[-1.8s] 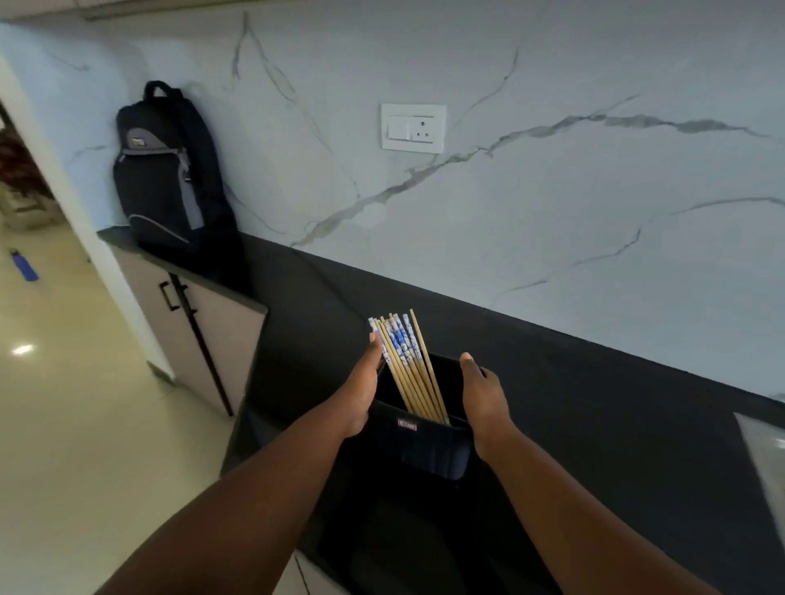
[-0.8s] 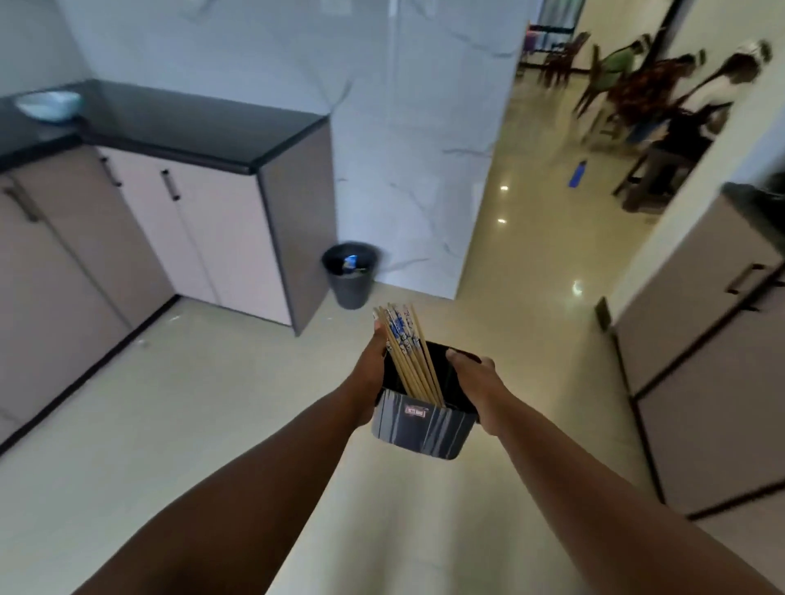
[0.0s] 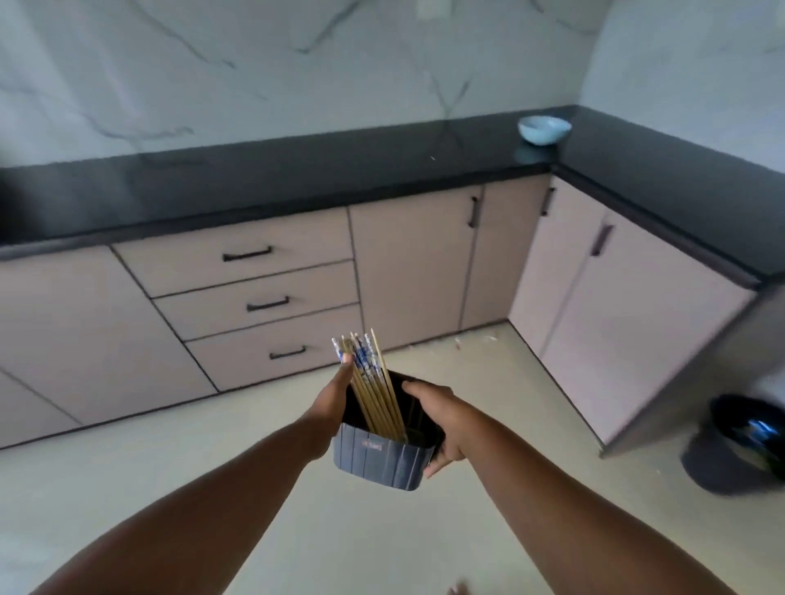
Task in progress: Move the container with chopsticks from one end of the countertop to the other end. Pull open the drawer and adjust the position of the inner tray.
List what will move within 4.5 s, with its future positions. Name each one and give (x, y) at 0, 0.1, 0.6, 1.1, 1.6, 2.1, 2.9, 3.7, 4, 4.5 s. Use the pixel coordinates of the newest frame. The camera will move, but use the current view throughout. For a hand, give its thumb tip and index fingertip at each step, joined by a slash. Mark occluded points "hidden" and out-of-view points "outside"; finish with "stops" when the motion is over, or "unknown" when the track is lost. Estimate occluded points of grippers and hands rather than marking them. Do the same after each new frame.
dark ribbed plastic container: (385, 439) (367, 398) (272, 282) (222, 185) (237, 177) (233, 166) stops
beige drawer with black handle: (245, 253) (245, 253) (245, 253) (245, 253) (245, 253) (245, 253) (247, 251) (247, 268) (252, 281) (235, 265)
left hand: (350, 352)/(382, 379) (325, 319)/(356, 343) (210, 225)/(251, 242) (166, 132)/(201, 150) (196, 138)/(214, 150) (192, 120)/(201, 138) (209, 199)/(192, 193) (209, 199)/(192, 194) (207, 199)/(196, 193) (197, 252)/(177, 244)
right hand: (398, 385)/(418, 403) (375, 341)/(392, 362) (260, 224)/(297, 244) (210, 133)/(240, 151) (234, 135)/(256, 149) (235, 131)/(257, 140) (241, 255)/(244, 251) (255, 288)/(249, 294) (255, 323)/(251, 315) (256, 247)/(276, 259)

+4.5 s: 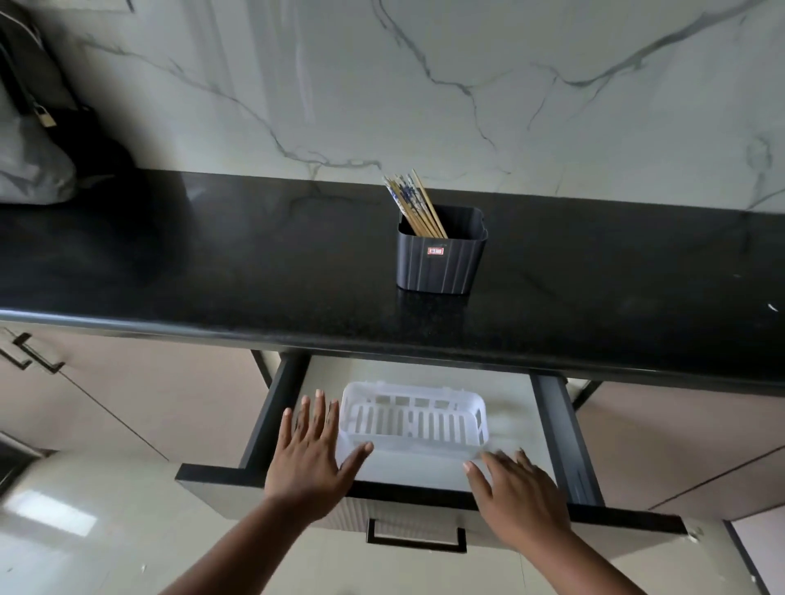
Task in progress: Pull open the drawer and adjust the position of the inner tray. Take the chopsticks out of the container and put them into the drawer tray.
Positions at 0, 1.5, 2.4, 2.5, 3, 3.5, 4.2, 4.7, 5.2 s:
dark ribbed plastic container: (440, 252) (440, 252) (439, 280) stops
beige drawer with black handle: (420, 472) (416, 441) stops
pair of blue-patterned wooden chopsticks: hidden hidden hidden hidden hidden hidden (421, 228) (444, 97) (444, 64)
left hand: (368, 441)/(334, 391) (373, 266)/(391, 286) (397, 230)/(421, 243) (394, 230)/(418, 247) (380, 275)/(357, 256) (376, 300)/(358, 275) (376, 300)/(358, 276) (428, 123)/(431, 114) (426, 111)/(429, 110)
right hand: (467, 458)/(476, 448) (488, 302)/(484, 319) (475, 239)/(480, 255) (478, 240)/(480, 259) (440, 226)/(432, 230) (407, 248)/(413, 239) (418, 237)/(423, 241) (441, 83)/(439, 82) (456, 14)/(453, 11)

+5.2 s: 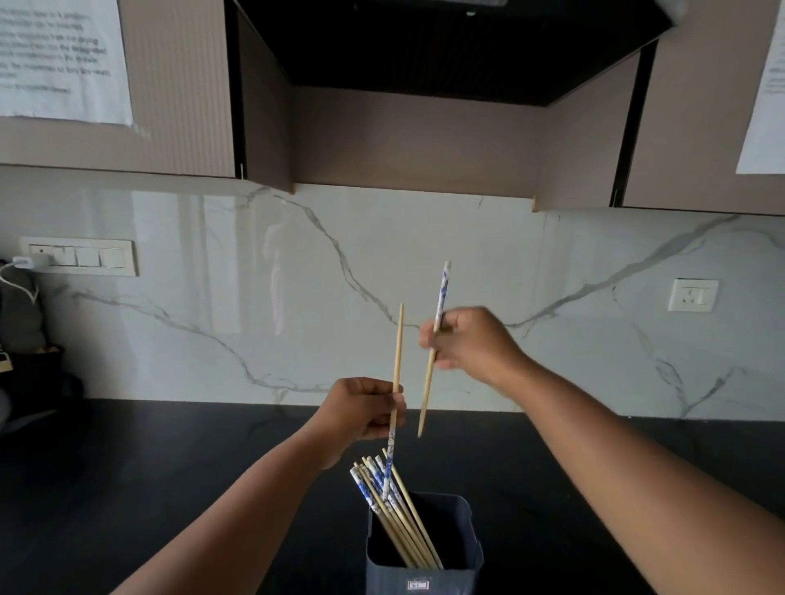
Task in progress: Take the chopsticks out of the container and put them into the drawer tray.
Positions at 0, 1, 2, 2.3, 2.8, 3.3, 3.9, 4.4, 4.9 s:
pair of blue-patterned wooden chopsticks: (415, 374) (403, 397) outside outside outside outside stops
left hand: (399, 399)/(402, 396) (399, 401)/(411, 399) (335, 547)/(324, 530) outside/(305, 562) outside/(307, 558) outside/(309, 555) outside/(306, 553) outside/(306, 550) outside
right hand: (420, 336)/(417, 333) (422, 412)/(378, 400) outside outside outside outside (371, 498)/(382, 501) (371, 487)/(381, 490) (390, 471)/(399, 487)

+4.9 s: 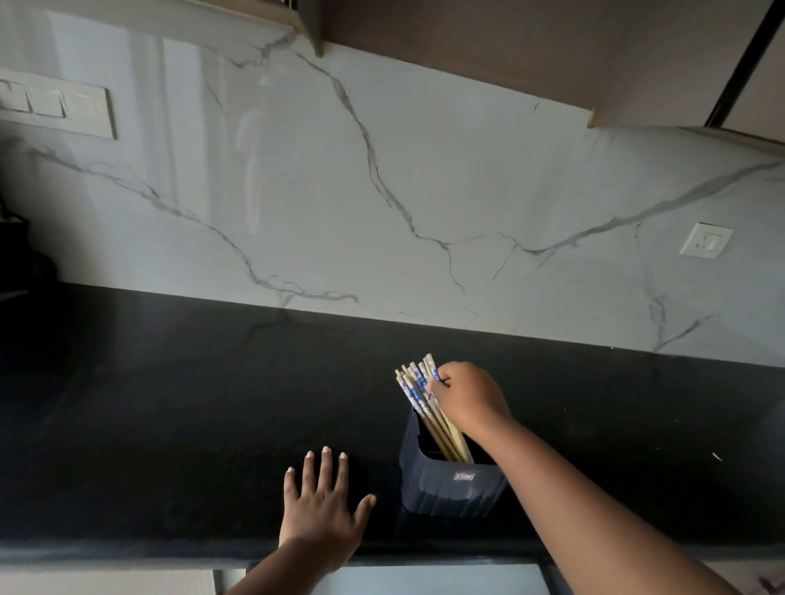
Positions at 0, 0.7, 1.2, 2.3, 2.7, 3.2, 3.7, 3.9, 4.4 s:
pair of blue-patterned wooden chopsticks: (449, 415) (521, 340) (539, 334) (516, 345) (489, 378) outside outside outside outside
left hand: (370, 504)/(338, 512) (520, 340)/(523, 340) (528, 319)/(535, 320) (518, 328)/(519, 325) (487, 348)/(477, 362) (370, 491)/(337, 456) (371, 500)/(340, 460) stops
right hand: (439, 380)/(455, 395) (537, 271)/(526, 272) (566, 370)/(536, 363) (564, 360)/(557, 323) (495, 435)/(491, 426) outside outside outside outside

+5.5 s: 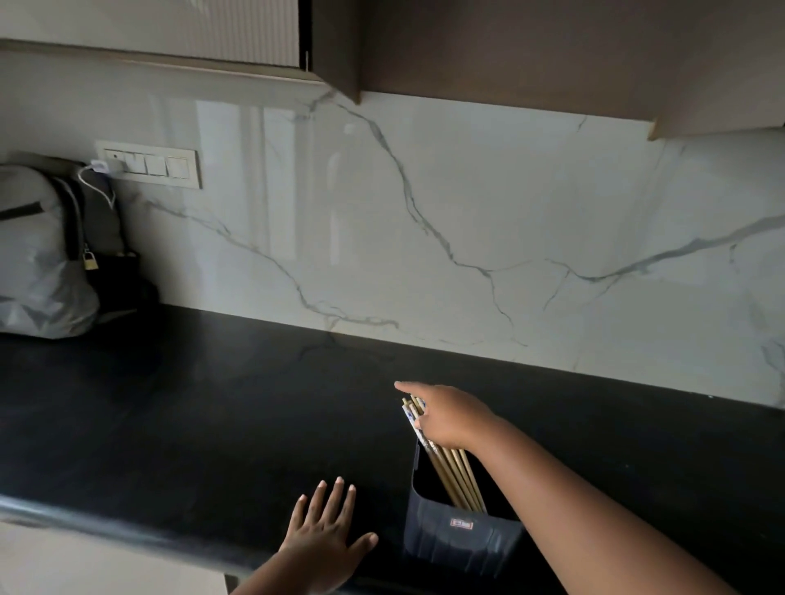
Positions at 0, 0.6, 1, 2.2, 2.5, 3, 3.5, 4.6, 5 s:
pair of blue-patterned wooden chopsticks: hidden (451, 457) (485, 443) (483, 341) (474, 348) (478, 373) (460, 445) outside outside
left hand: (375, 536)/(352, 476) (375, 537)/(351, 476) (387, 525)/(354, 471) (459, 300)/(472, 302) (447, 310)/(461, 311) (449, 328)/(460, 329) (432, 366)/(438, 385) (346, 531)/(324, 485) (345, 532)/(324, 486)
right hand: (426, 416)/(394, 381) (427, 415)/(413, 403) (477, 381)/(469, 375) (487, 410)/(467, 399) (497, 442)/(473, 435) (486, 418)/(485, 416) (463, 495)/(465, 487) outside outside

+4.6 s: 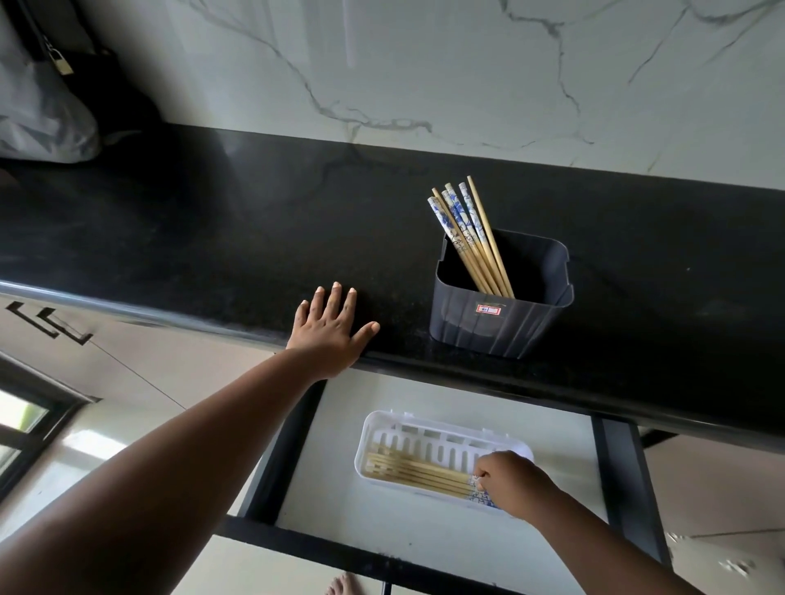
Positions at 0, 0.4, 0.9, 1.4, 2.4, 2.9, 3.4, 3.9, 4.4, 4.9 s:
pair of blue-patterned wooden chopsticks: hidden hidden hidden hidden (470, 241) (539, 102) (538, 119) (531, 105) (490, 239) (455, 448)
left hand: (374, 322)/(352, 287) (373, 323)/(351, 287) (374, 322)/(352, 286) (373, 321)/(350, 282) (368, 319)/(349, 281) (390, 289)/(373, 232) (551, 118)/(590, 97) (563, 38)/(545, 58) (512, 162)/(492, 190) (401, 305)/(378, 281)
right hand: (499, 485)/(498, 497) (482, 467)/(477, 470) (493, 478)/(480, 471) (448, 276)/(436, 285) (466, 240)/(473, 240) (582, 36)/(570, 51) (598, 72)/(576, 93) (524, 166)/(523, 156) (484, 278)/(483, 278) (492, 458)/(493, 472)

